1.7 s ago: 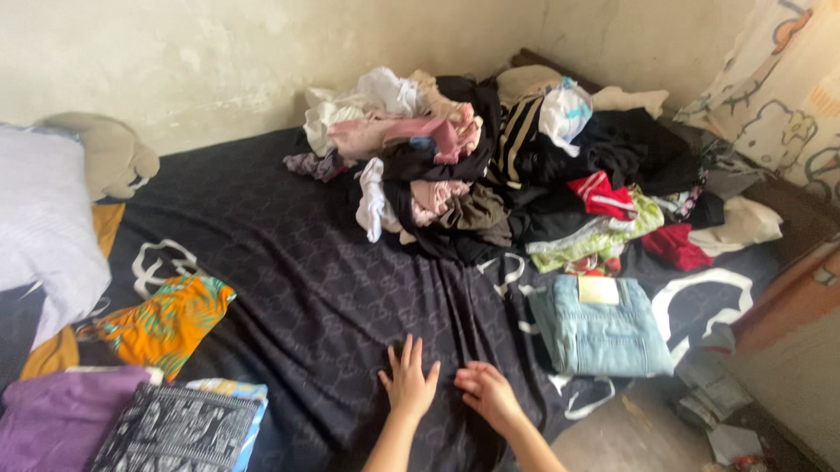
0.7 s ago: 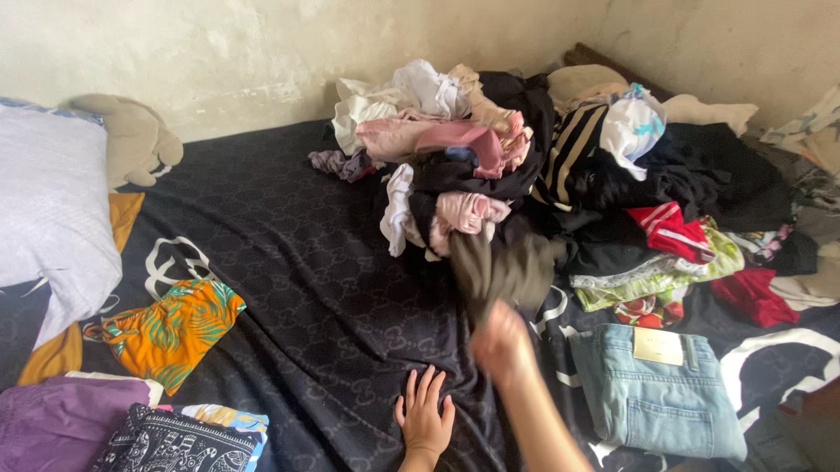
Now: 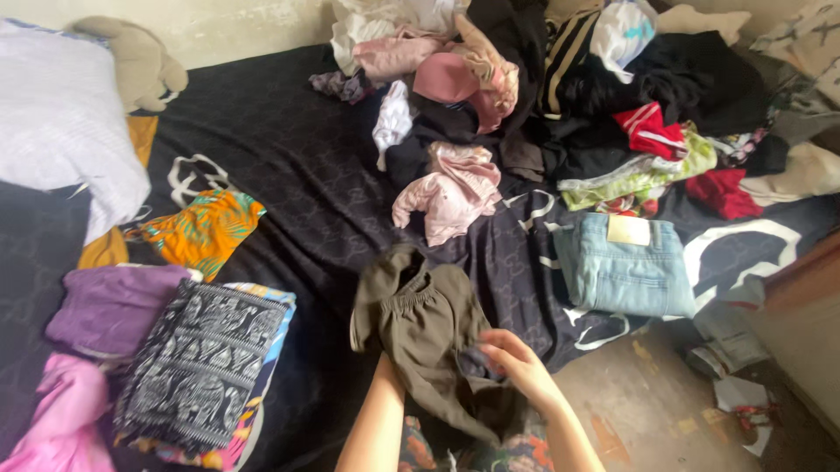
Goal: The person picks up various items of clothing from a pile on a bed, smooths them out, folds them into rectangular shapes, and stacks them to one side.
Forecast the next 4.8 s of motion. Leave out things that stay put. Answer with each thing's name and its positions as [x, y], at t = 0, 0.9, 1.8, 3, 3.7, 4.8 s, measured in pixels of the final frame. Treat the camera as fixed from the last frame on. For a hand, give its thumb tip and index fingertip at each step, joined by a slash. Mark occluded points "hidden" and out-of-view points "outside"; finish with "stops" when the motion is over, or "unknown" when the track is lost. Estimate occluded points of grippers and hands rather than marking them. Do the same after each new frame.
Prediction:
olive green shorts: [427, 334] [463, 304] [465, 224] [446, 197] [454, 214] [481, 301]
left hand: [440, 306]/[446, 293] [436, 320]/[423, 292] [310, 135]/[287, 118] [299, 122]/[314, 68] [218, 62]/[253, 83] [361, 137]/[377, 144]
right hand: [490, 349]/[483, 338] [488, 224]/[484, 191] [613, 130]/[574, 133] [541, 96]/[557, 54] [654, 74]/[673, 52] [595, 179]/[551, 151]

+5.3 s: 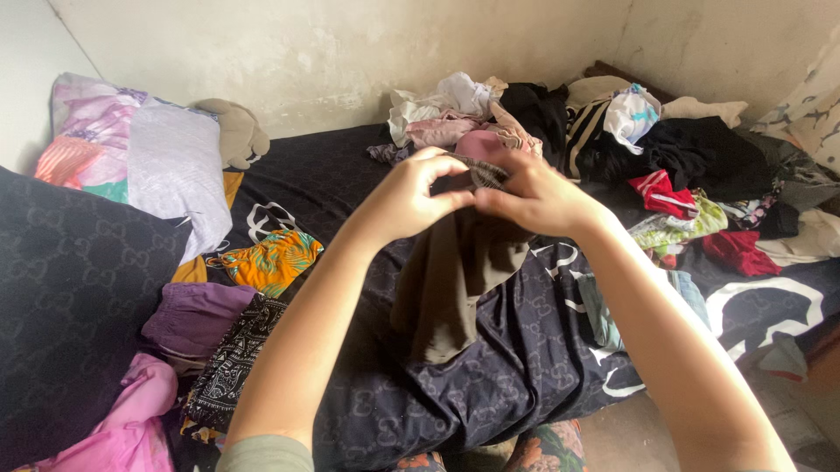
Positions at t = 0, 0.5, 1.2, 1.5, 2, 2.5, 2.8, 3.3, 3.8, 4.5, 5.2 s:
olive green shorts: [457, 262] [491, 268] [459, 247] [440, 248] [432, 265] [425, 268] [450, 275] [477, 260] [456, 211] [475, 390] [476, 394]
left hand: [468, 196]/[463, 168] [415, 166]/[425, 155] [404, 163]/[417, 156] [395, 148]/[408, 143] [388, 152]/[408, 146] [390, 170]/[406, 158] [390, 178]/[406, 167] [395, 184]/[402, 160] [404, 194]/[410, 168] outside [460, 349]/[440, 343]
right hand: [484, 218]/[499, 199] [523, 174]/[538, 155] [520, 197]/[521, 168] [509, 224]/[519, 171] [510, 223]/[515, 190] [526, 247]/[523, 233] [543, 236]/[528, 223] [512, 184]/[516, 133] [499, 196]/[505, 165] outside outside

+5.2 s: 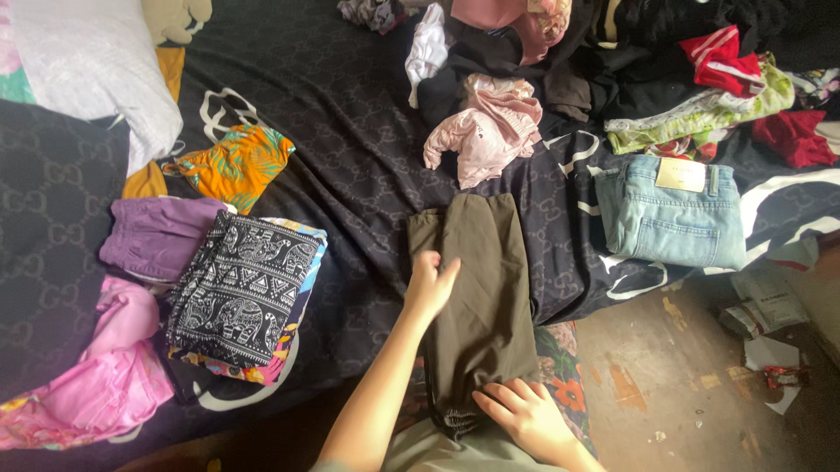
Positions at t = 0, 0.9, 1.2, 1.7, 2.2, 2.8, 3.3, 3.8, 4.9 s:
olive green shorts: [475, 308] [473, 288] [463, 260] [455, 244] [460, 244] [431, 241] [139, 188] [159, 231] [143, 237]
left hand: [459, 260]/[436, 253] [479, 301]/[476, 272] [398, 246]/[428, 245] [434, 258]/[409, 254] [443, 244]/[437, 252] [406, 248]/[413, 244] [134, 232]/[133, 222] [138, 264]/[143, 268] [393, 225]/[382, 209]
right hand: [501, 418]/[478, 392] [499, 354]/[483, 335] [465, 226]/[460, 206] [446, 243]/[454, 215] [492, 238]/[509, 214] [502, 243]/[497, 233] [388, 279]/[393, 253] [389, 283]/[392, 258] [419, 248]/[414, 243]

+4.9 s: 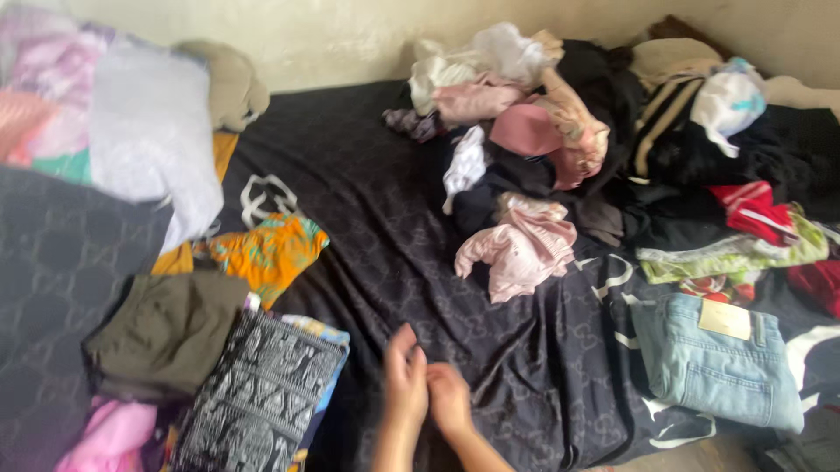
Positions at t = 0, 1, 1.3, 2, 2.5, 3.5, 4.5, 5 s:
light pink pajama pants: [520, 252] [499, 332] [498, 337] [592, 328] outside [499, 366] [500, 373] [467, 403]
left hand: [419, 354]/[408, 333] [462, 379]/[460, 362] [464, 397]/[467, 384] [244, 306]/[254, 289] outside [448, 412]/[431, 376] [435, 402]/[405, 368] [403, 369]/[394, 365]
right hand: [440, 373]/[435, 366] [457, 426]/[445, 389] [495, 435]/[507, 393] outside outside [551, 386]/[563, 354] [643, 436]/[658, 452] outside/[470, 470]

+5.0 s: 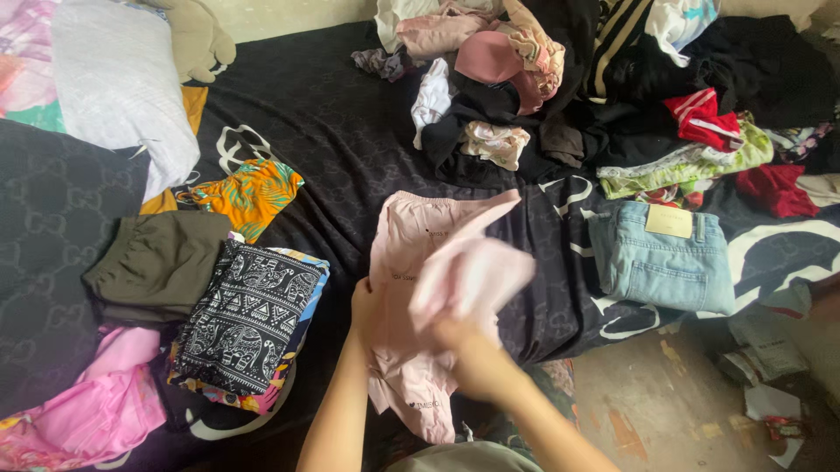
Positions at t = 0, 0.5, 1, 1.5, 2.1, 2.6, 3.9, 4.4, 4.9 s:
light pink pajama pants: [440, 302] [429, 323] [433, 330] [437, 351] [434, 364] [443, 359] outside [503, 179] [505, 41]
left hand: [383, 279]/[376, 278] [423, 317]/[425, 295] [396, 277]/[391, 297] [433, 291]/[424, 280] [463, 306]/[459, 289] [457, 317]/[459, 304] outside outside outside
right hand: [441, 358]/[434, 338] [448, 294]/[456, 270] [463, 292]/[467, 291] [483, 287]/[488, 277] [473, 310]/[473, 297] [506, 304]/[500, 275] outside outside [650, 24]/outside

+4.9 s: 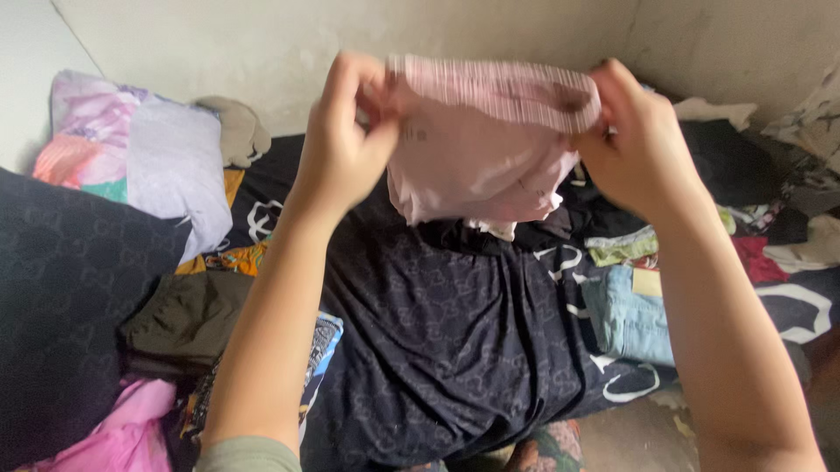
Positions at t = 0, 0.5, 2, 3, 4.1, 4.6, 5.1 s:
light pink pajama pants: [483, 147] [464, 398] [459, 337] [474, 392] [473, 354] stops
left hand: [389, 118]/[378, 95] outside [416, 389]/[400, 384] [420, 461]/[420, 446] [425, 345]/[410, 349] [472, 387]/[458, 340] [434, 370]/[412, 364]
right hand: [575, 137]/[582, 96] outside [512, 393]/[530, 360] [553, 459]/[547, 428] [512, 347]/[531, 339] [470, 366]/[468, 340] [522, 394]/[516, 392]

